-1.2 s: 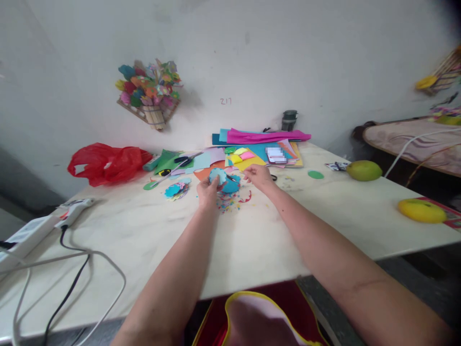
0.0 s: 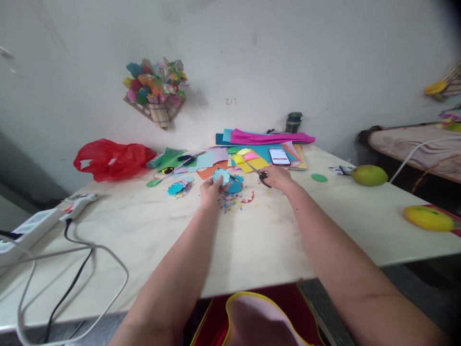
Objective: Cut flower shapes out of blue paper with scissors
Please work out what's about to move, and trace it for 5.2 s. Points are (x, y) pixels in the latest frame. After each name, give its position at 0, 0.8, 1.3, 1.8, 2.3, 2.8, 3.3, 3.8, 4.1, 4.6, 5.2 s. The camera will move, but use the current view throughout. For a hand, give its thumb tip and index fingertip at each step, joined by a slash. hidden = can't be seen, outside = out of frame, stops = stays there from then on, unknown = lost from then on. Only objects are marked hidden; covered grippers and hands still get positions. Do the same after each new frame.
black-handled scissors: (259, 174) (247, 182) (244, 184) (244, 183) stops
right hand: (262, 180)/(259, 175) (243, 186)/(249, 189) (239, 188)/(245, 192) (236, 187)/(244, 191) (237, 187)/(243, 191) (236, 185)/(243, 190) (236, 186)/(242, 191) (236, 185)/(243, 190) (236, 188)/(243, 191) (236, 189)/(243, 191) (240, 188)/(245, 193)

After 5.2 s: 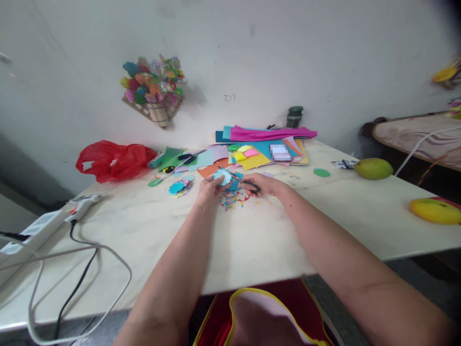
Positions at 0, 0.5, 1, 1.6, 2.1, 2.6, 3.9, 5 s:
right hand: (240, 185)/(245, 190) (241, 186)/(242, 189) (241, 187)/(243, 190) (240, 187)/(242, 190) (242, 186)/(241, 188) (238, 185)/(242, 188) (233, 182)/(239, 184) (231, 181)/(237, 184)

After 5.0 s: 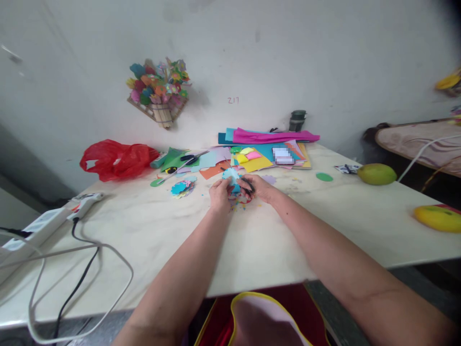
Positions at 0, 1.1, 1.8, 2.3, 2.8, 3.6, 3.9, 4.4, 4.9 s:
light blue paper flower: (230, 177) (229, 178) (229, 178) (230, 179) (238, 189) (234, 184) (226, 179) (221, 177) (222, 177)
left hand: (231, 177)/(228, 183) (229, 177)/(223, 183) (230, 179)/(224, 184) (230, 180)/(224, 184) (239, 187)/(231, 189) (237, 185)/(234, 186) (229, 179)/(226, 179) (224, 176)/(221, 177) (224, 176)/(222, 176)
right hand: (234, 183)/(240, 186) (233, 185)/(239, 187) (234, 185)/(241, 187) (235, 185)/(242, 185) (242, 183)/(244, 174) (241, 185)/(241, 177) (237, 183)/(240, 181) (234, 187)/(240, 190) (233, 188)/(239, 191)

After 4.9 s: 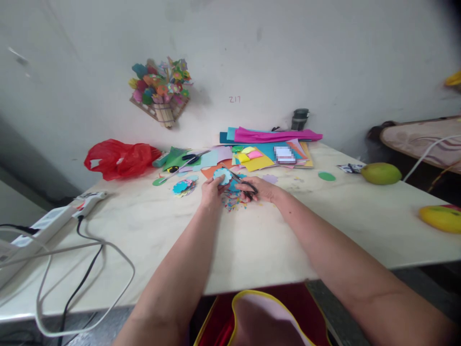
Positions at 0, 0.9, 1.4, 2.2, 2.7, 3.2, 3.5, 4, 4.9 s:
left hand: (225, 175)/(223, 175) (226, 175)/(224, 176) (227, 175)/(223, 175) (230, 175)/(225, 177) (229, 174)/(221, 169) stops

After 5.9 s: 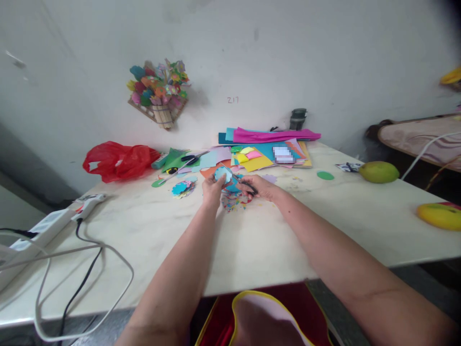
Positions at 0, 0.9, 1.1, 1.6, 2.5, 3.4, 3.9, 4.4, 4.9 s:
light blue paper flower: (223, 175) (224, 175) (224, 175) (227, 176) (228, 177) (226, 178) (230, 180) (238, 189) (232, 182)
left hand: (229, 173)/(224, 174) (229, 173)/(226, 174) (230, 173)/(227, 174) (230, 175)/(226, 178) (231, 177)/(227, 180) (228, 177)/(223, 180) (233, 181)/(228, 183) (241, 189)/(237, 190) (237, 185)/(233, 185)
right hand: (233, 188)/(240, 188) (234, 185)/(241, 187) (234, 186)/(240, 187) (234, 183)/(239, 186) (232, 184)/(238, 186) (230, 187)/(238, 186) (236, 182)/(242, 181) (239, 184)/(242, 175) (239, 186)/(239, 178)

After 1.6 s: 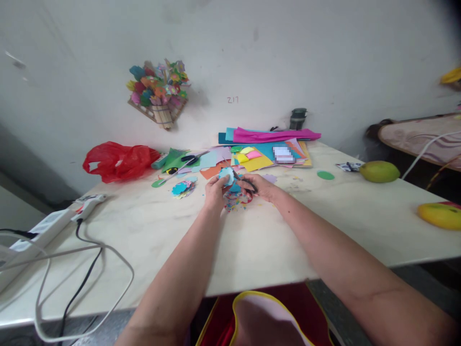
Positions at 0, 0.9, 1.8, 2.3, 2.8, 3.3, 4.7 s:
light blue paper flower: (227, 176) (228, 177) (226, 178) (230, 180) (238, 189) (233, 182) (222, 174)
left hand: (230, 175)/(226, 178) (231, 177)/(227, 180) (228, 177)/(223, 180) (233, 181)/(228, 183) (241, 189)/(237, 190) (237, 185)/(233, 185) (226, 175)/(222, 175)
right hand: (234, 183)/(240, 186) (232, 184)/(239, 186) (231, 187)/(238, 186) (236, 182)/(243, 181) (239, 184)/(242, 175) (239, 186)/(240, 177) (234, 185)/(239, 190)

